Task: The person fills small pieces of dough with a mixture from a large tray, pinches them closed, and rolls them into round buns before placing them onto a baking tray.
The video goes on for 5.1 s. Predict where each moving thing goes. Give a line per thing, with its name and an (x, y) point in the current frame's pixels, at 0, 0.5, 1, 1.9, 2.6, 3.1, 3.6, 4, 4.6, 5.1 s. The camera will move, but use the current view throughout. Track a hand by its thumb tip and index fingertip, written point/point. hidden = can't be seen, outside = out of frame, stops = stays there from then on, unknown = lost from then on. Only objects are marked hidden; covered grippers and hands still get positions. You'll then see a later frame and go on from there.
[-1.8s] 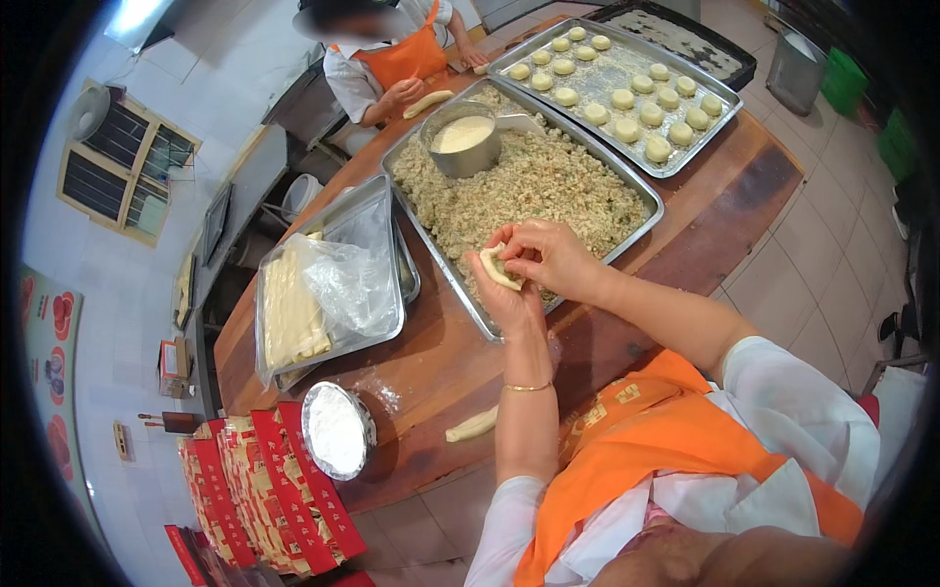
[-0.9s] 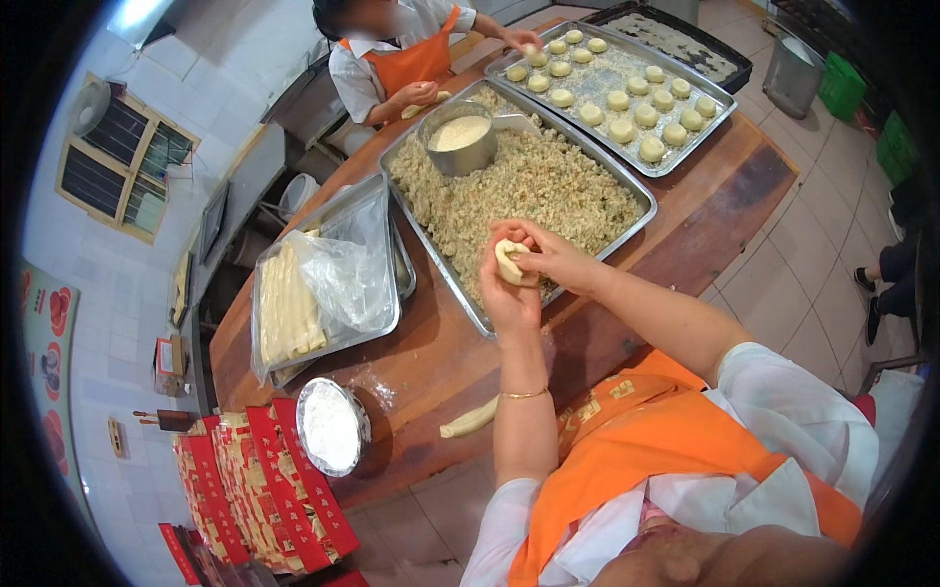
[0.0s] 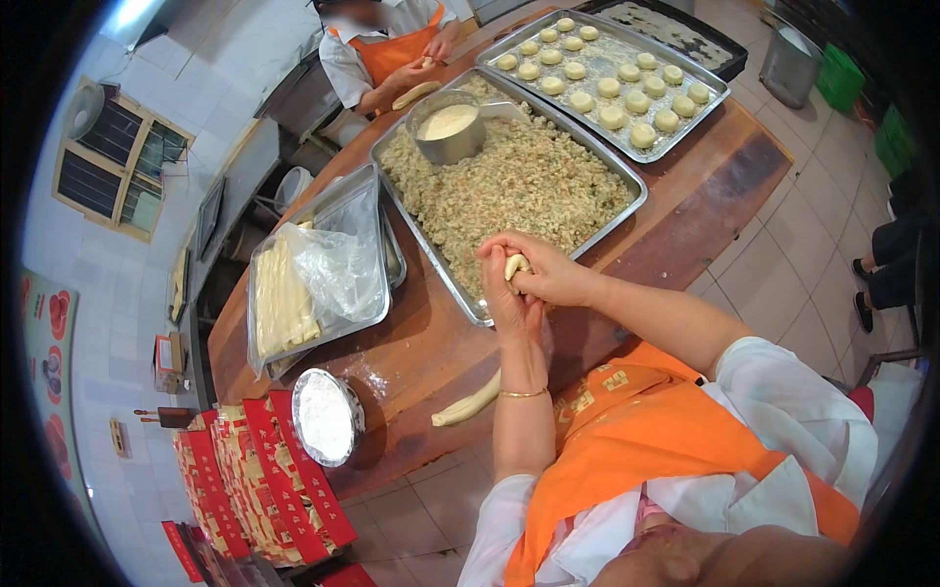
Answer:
filled dough bun: (515, 267) (514, 274) (527, 276) (534, 269) (542, 258) (547, 260) (544, 266) (546, 265) (552, 277) (554, 275)
left hand: (483, 250)/(504, 244) (479, 253)/(507, 247) (491, 248)/(515, 249) (492, 256)/(521, 229) (500, 267)/(529, 230) (509, 269)/(537, 234) (510, 275)/(540, 235) (523, 264)/(549, 245) (533, 276)/(545, 252) (535, 281)/(551, 252)
right hand: (516, 276)/(481, 248) (516, 286)/(487, 248) (527, 279)/(489, 246) (516, 298)/(492, 253) (522, 246)/(501, 248) (528, 249)/(503, 260) (539, 243)/(501, 257) (541, 236)/(507, 260) (546, 254)/(510, 277) (552, 242)/(510, 269)

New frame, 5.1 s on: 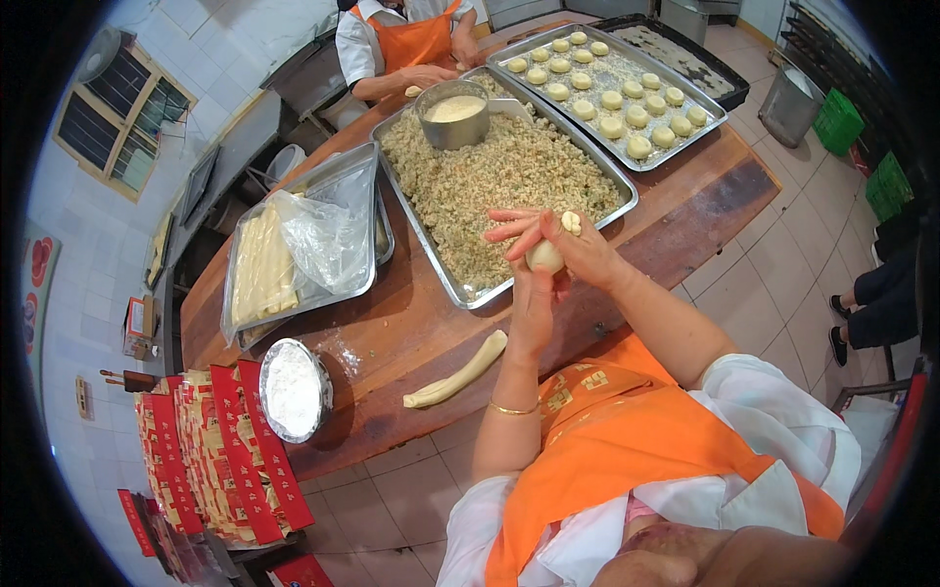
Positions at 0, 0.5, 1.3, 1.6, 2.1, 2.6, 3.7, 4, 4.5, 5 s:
filled dough bun: (545, 257) (546, 257) (533, 256) (519, 256) (516, 262) (527, 279) (576, 318) (570, 320) (573, 325) (575, 329)
small dough scrap: hidden hidden (560, 226) (550, 230) (553, 241) (555, 261) (600, 269) (612, 266) (607, 279) (607, 279)
left hand: (526, 261)/(542, 238) (526, 256)/(539, 239) (506, 248)/(531, 234) (486, 249)/(513, 234) (482, 253)/(513, 237) (500, 256)/(529, 258) (584, 329)/(582, 297) (573, 332)/(569, 305) (582, 277)/(575, 254) (581, 290)/(579, 256)
right hand: (548, 220)/(502, 247) (555, 206)/(502, 249) (525, 228)/(529, 236) (539, 239)/(545, 228) (549, 253)/(545, 241) (551, 275)/(549, 264) (594, 291)/(582, 278) (608, 274)/(600, 267) (633, 271)/(628, 254) (641, 273)/(636, 264)

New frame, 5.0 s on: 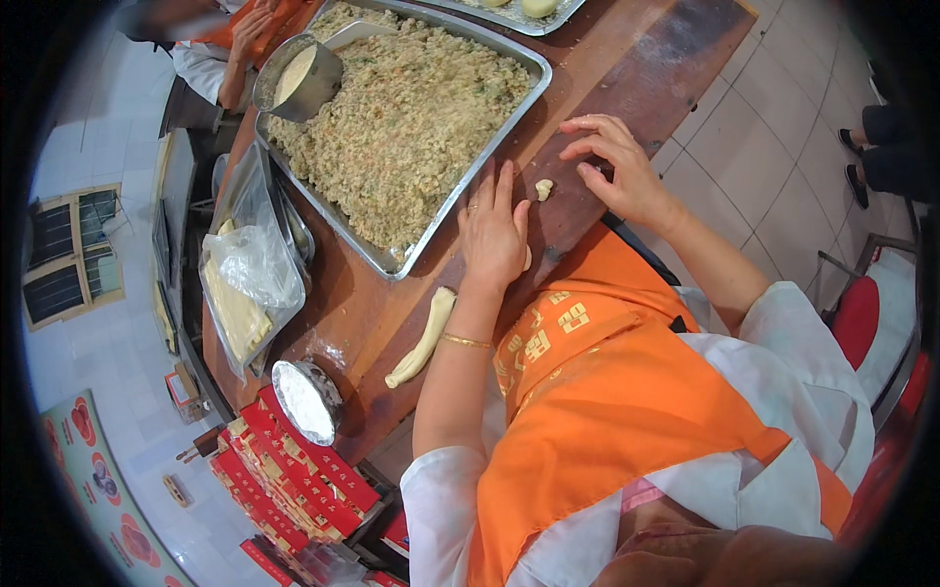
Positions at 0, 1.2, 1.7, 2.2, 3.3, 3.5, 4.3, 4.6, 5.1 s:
filled dough bun: (524, 258) (478, 155) outside outside stops
long dough strip: (426, 340) (426, 340) hidden hidden (418, 355) (416, 357) (418, 357) (420, 352) (412, 360)
dough piece for a bun: hidden hidden hidden hidden hidden hidden (470, 297) (489, 280) (478, 301)
left hand: (523, 203)/(506, 163) (421, 186)/(444, 149) (381, 264)/(389, 239) (383, 277)/(388, 256) (447, 333)/(434, 323) (448, 326)/(439, 320) (461, 310)/(447, 291) (477, 294)/(465, 290) (459, 300)/(452, 288)
right hand: (587, 168)/(575, 159) (489, 168)/(454, 126) outside outside (450, 334)/(440, 318) (452, 326)/(453, 315) (506, 287)/(468, 284) (557, 193)/(536, 184) (481, 298)/(463, 292)

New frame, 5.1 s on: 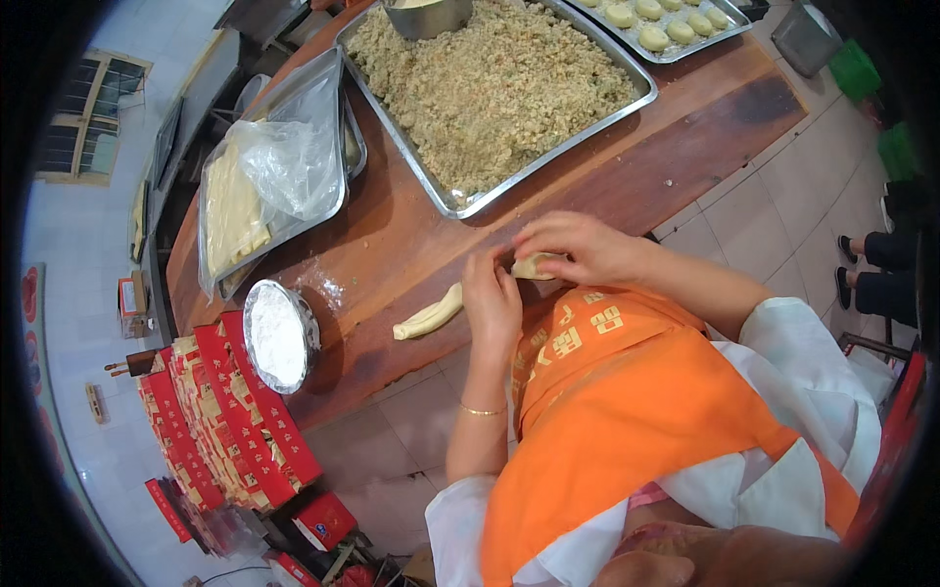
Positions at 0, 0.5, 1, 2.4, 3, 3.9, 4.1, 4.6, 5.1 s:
dough piece for a bun: (533, 267) (543, 266) (553, 264) hidden (558, 252) (552, 263) (537, 251) (507, 209) (500, 153)
lump of filling: hidden hidden hidden hidden (535, 70) (543, 50) (542, 57) (530, 42) (537, 65)
left hand: (508, 264)/(506, 249) (596, 245)/(588, 189) (573, 203)/(568, 168) (583, 229)/(570, 207) (570, 256)/(549, 222) (542, 264)/(535, 251) (527, 248)/(526, 240) (495, 191)/(506, 176) (472, 134)/(487, 124)
right hand: (544, 262)/(529, 250) (624, 169)/(612, 157) (645, 166)/(636, 155) (515, 117)/(522, 76) (533, 45)/(527, 63) (548, 16)/(518, 31) (544, 20)/(539, 49) (532, 16)/(506, 32) (523, 32)/(524, 62)

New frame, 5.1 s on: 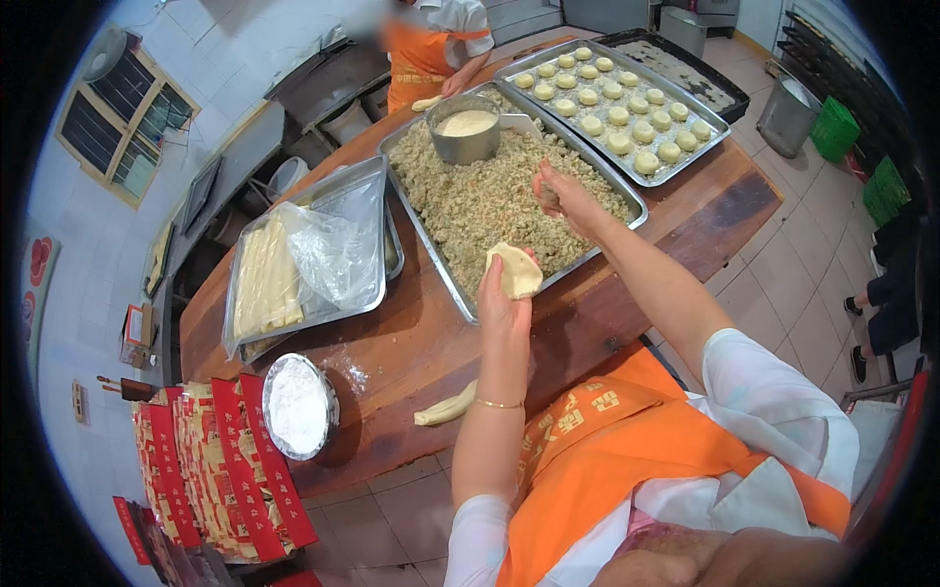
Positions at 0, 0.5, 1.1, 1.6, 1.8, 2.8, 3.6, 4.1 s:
dough piece for a bun: (515, 271) (510, 257) (501, 250) (514, 261) (509, 272) (527, 283) (527, 283) (534, 267)
lump of filling: (548, 197) (508, 248) (502, 250) (515, 263) hidden hidden (529, 282) hidden
left hand: (493, 254)/(505, 246) (484, 238)/(497, 231) (460, 237)/(493, 213) (470, 234)/(493, 239) (472, 238)/(494, 243) (497, 259)/(514, 255) (488, 271)/(516, 250) (503, 271)/(525, 249)
right hand: (538, 167)/(538, 193) (516, 252)/(499, 233) (509, 248)/(510, 233) (507, 260)/(492, 230) (507, 267)/(492, 244) (527, 290)/(495, 253) (528, 313)/(500, 264) (518, 274)/(505, 251)

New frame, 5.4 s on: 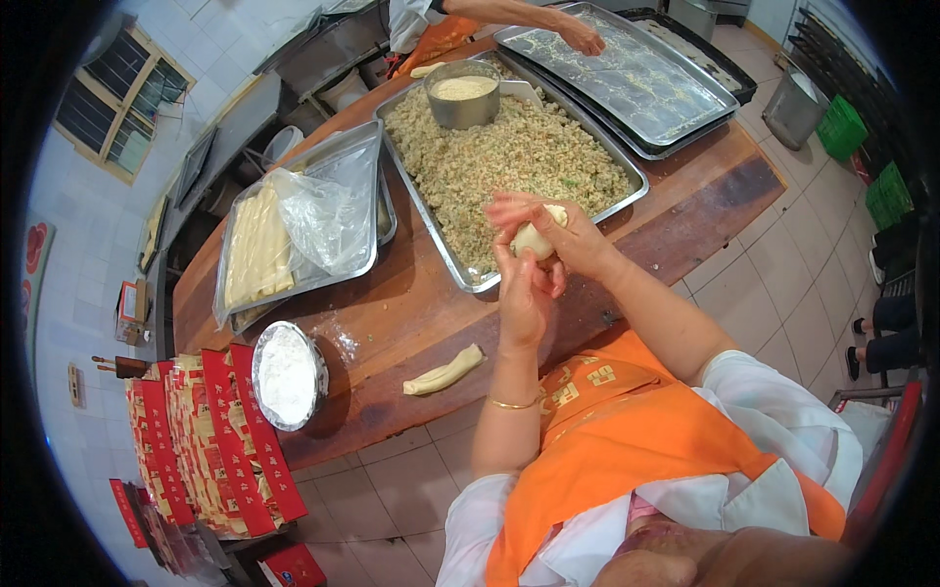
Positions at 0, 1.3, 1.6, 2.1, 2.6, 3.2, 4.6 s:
dough piece for a bun: (533, 239) (538, 254) (540, 249) (538, 260) (521, 255) (503, 264) (538, 314)
small dough scrap: hidden hidden hidden hidden (555, 238) (533, 242) (573, 248)
left hand: (499, 246)/(527, 219) (514, 248)/(529, 227) (517, 251)/(534, 229) (523, 254)/(528, 230) (514, 251)/(528, 240) (470, 265)/(497, 242) (553, 322)/(540, 295)
right hand: (527, 214)/(497, 229) (529, 227)/(497, 240) (537, 215)/(497, 237) (534, 223)/(496, 252) (516, 239)/(514, 229) (529, 255)/(530, 241) (566, 272)/(559, 259)

